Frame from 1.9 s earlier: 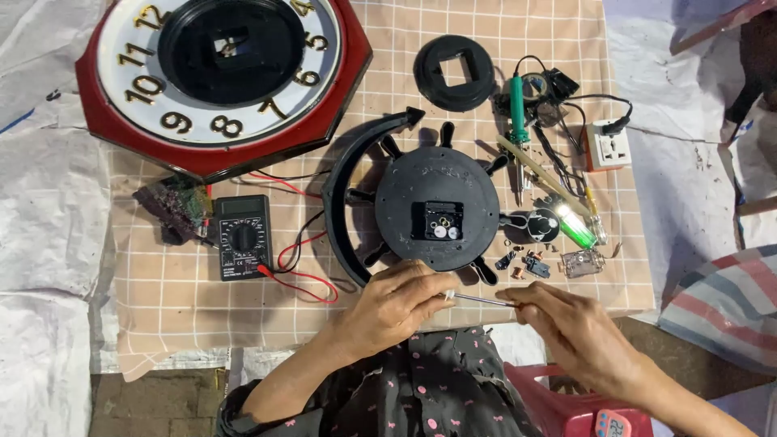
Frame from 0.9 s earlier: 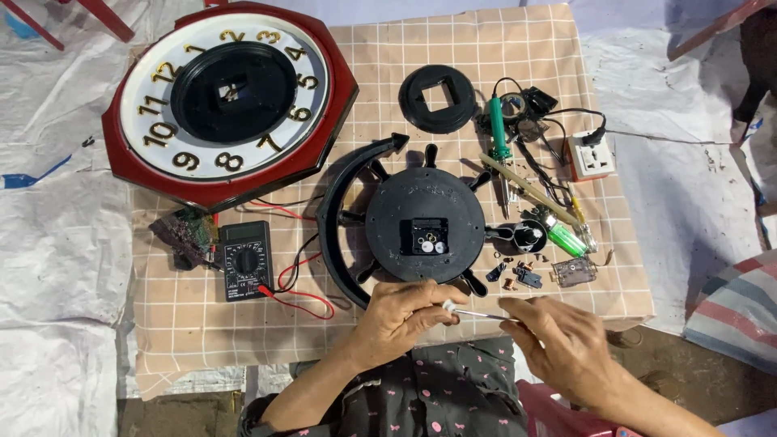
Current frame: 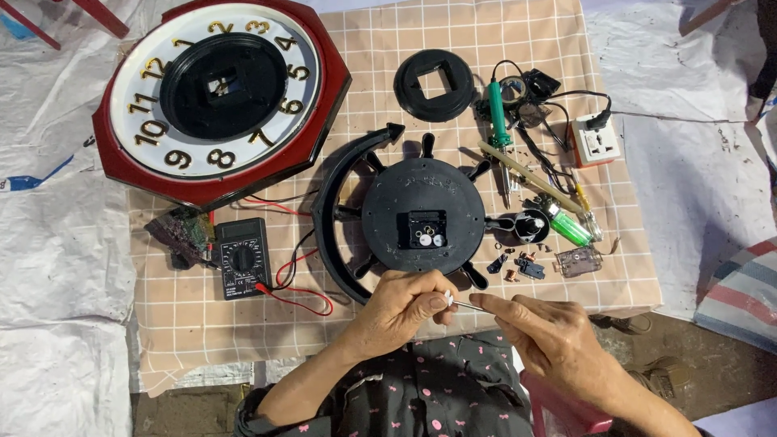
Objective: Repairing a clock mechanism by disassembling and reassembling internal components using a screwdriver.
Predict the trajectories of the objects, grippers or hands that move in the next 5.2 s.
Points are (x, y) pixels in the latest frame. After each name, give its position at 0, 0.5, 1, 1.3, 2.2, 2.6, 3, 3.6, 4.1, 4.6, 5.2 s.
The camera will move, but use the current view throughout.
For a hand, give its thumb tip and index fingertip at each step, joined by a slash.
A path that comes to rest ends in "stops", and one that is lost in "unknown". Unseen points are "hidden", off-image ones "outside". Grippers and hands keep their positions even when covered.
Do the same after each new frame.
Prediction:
small screwdriver with red and clear handle: (489, 312) (492, 325) (484, 332) (478, 317) (478, 315) (482, 294) (476, 301) (467, 286) (470, 276) (474, 280) (476, 290)
small white plastic gear: (448, 297) (453, 316) hidden hidden (452, 295) (454, 276) (454, 269) (455, 258) (459, 255) (464, 256) (461, 269)
left hand: (445, 297)/(455, 302) (460, 327)/(452, 315) (458, 336)/(451, 324) (453, 309)/(442, 307) (454, 300)/(458, 304) (448, 271)/(467, 288) (455, 276)/(458, 295) (450, 260)/(461, 273) (449, 255)/(471, 267) (452, 270)/(452, 250) (465, 276)/(457, 262)
right hand: (501, 312)/(481, 296) (498, 333)/(476, 327) (489, 338)/(473, 347) (503, 316)/(468, 294) (484, 323)/(462, 293) (489, 310)/(483, 267) (484, 310)/(464, 270) (461, 300)/(459, 265) (468, 291)/(472, 258) (473, 292)/(472, 252) (478, 301)/(476, 278)

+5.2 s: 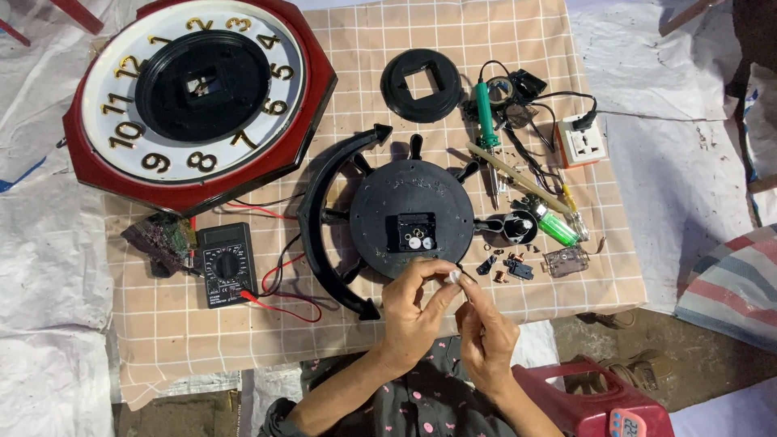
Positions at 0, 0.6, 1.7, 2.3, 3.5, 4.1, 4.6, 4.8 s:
left hand: (458, 282)/(450, 268) (448, 284)/(458, 275) (487, 322)/(488, 332) (448, 266)/(464, 289) (456, 280)/(454, 289) (443, 261)/(452, 289) (438, 260)/(445, 293) (443, 265)/(447, 290)
right hand: (470, 306)/(468, 283) (466, 313)/(463, 275) (511, 276)/(532, 239) (474, 311)/(468, 271) (462, 309)/(459, 275) (470, 311)/(467, 266) (464, 309)/(454, 268) (463, 310)/(451, 268)

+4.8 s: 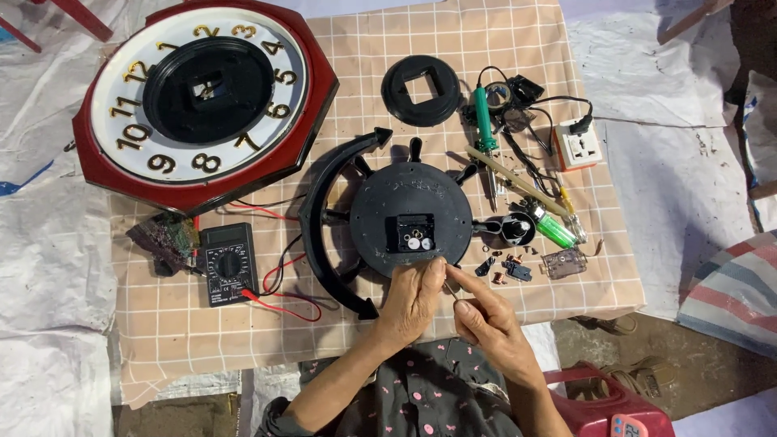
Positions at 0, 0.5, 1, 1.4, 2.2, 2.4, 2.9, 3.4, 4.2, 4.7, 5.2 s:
small screwdriver with red and clear handle: (455, 296) (449, 295) (451, 298) (451, 299) (448, 300) (447, 298) (456, 290) (465, 282) (452, 299) (455, 300) (458, 298)
left hand: (440, 262)/(444, 288) (433, 266)/(431, 289) (433, 263)/(433, 291) (432, 263)/(437, 293) (434, 269)/(434, 290) (436, 271)/(435, 284) (438, 267)/(440, 272) (427, 259)/(440, 294) (432, 266)/(441, 294) (443, 275)/(448, 285) (445, 277)/(449, 290)
right hand: (459, 307)/(448, 267) (451, 306)/(441, 268) (452, 307)/(443, 267) (452, 307)/(440, 272) (452, 309)/(442, 273) (448, 306)/(441, 270) (447, 299)/(452, 263) (474, 291)/(476, 245) (456, 309)/(444, 274) (460, 309)/(448, 270) (462, 308)/(451, 269)

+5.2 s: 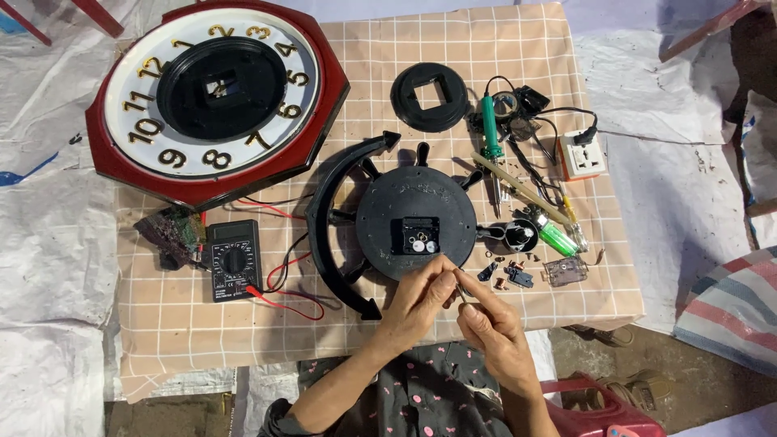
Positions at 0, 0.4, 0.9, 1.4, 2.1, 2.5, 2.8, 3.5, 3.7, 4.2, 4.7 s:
small screwdriver with red and clear handle: (464, 300) (466, 297) (463, 298) (462, 300) (462, 304) (465, 299) (464, 300) (475, 290) (478, 287) (484, 280) (510, 292)
small white plastic gear: hidden hidden hidden (457, 286) hidden hidden hidden hidden (482, 318) (455, 276) (451, 278)
left hand: (454, 278)/(456, 291) (450, 275)/(447, 298) (448, 278)/(453, 293) (451, 280)/(455, 295) (448, 278)/(444, 303) (458, 278)/(453, 299) (453, 274)/(457, 297) (439, 276)/(450, 279) (478, 306)/(496, 315) (447, 268)/(463, 292) (442, 270)/(470, 290)
right hand: (467, 310)/(457, 271) (463, 309)/(459, 273) (463, 312)/(459, 275) (463, 315)/(461, 275) (460, 320)/(456, 282) (468, 311)/(460, 277) (468, 312)/(459, 277) (453, 302)/(450, 270) (481, 273)/(493, 237) (484, 293)/(480, 256) (510, 304)/(508, 264)

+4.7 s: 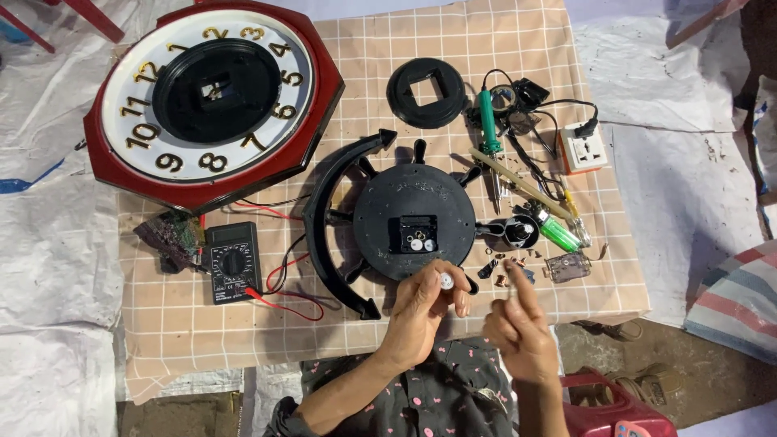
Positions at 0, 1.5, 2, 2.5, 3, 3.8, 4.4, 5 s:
small screwdriver with red and clear handle: (510, 291) (539, 264) (542, 267) (547, 282) stops
small white plastic gear: (446, 280) (404, 286) (403, 285) (457, 346) (471, 348) hidden hidden (467, 331)
left hand: (435, 272)/(465, 291) (406, 296)/(408, 283) (390, 286)/(419, 289) (463, 359)/(463, 338) (471, 353)/(474, 340) (481, 347)/(464, 335) (480, 338)/(467, 325) (466, 326)/(466, 322)
right hand: (509, 304)/(507, 263) (544, 267)/(550, 268) (549, 266)/(562, 262) (470, 337)/(466, 337) (475, 338)/(472, 357) (475, 329)/(473, 351) (478, 320)/(477, 342) (475, 318)/(463, 337)

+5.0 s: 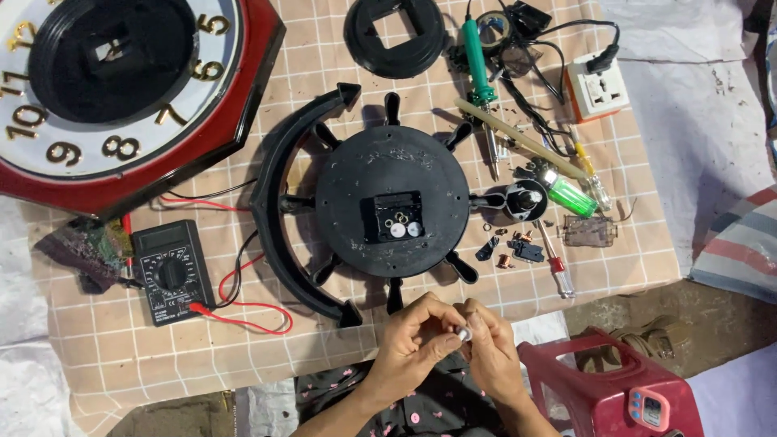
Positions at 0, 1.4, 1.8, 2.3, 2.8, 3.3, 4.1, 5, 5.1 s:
small white plastic gear: (463, 334) hidden hidden hidden hidden hidden hidden (385, 230) (385, 230)
left hand: (461, 334)/(460, 326) (448, 323)/(452, 320) (442, 329)/(446, 322) (425, 332)/(430, 329) (366, 297)/(369, 291) (375, 268)/(370, 261) (378, 215)/(386, 222) (391, 264)/(383, 192) (387, 265)/(376, 188)
right hand: (472, 314)/(458, 336) (456, 323)/(453, 336) (538, 296)/(542, 293) (558, 244)/(576, 245) (569, 240)/(578, 243) (599, 245)/(604, 240) (593, 266)/(595, 265) (573, 271)/(576, 268) (562, 272)/(567, 267)

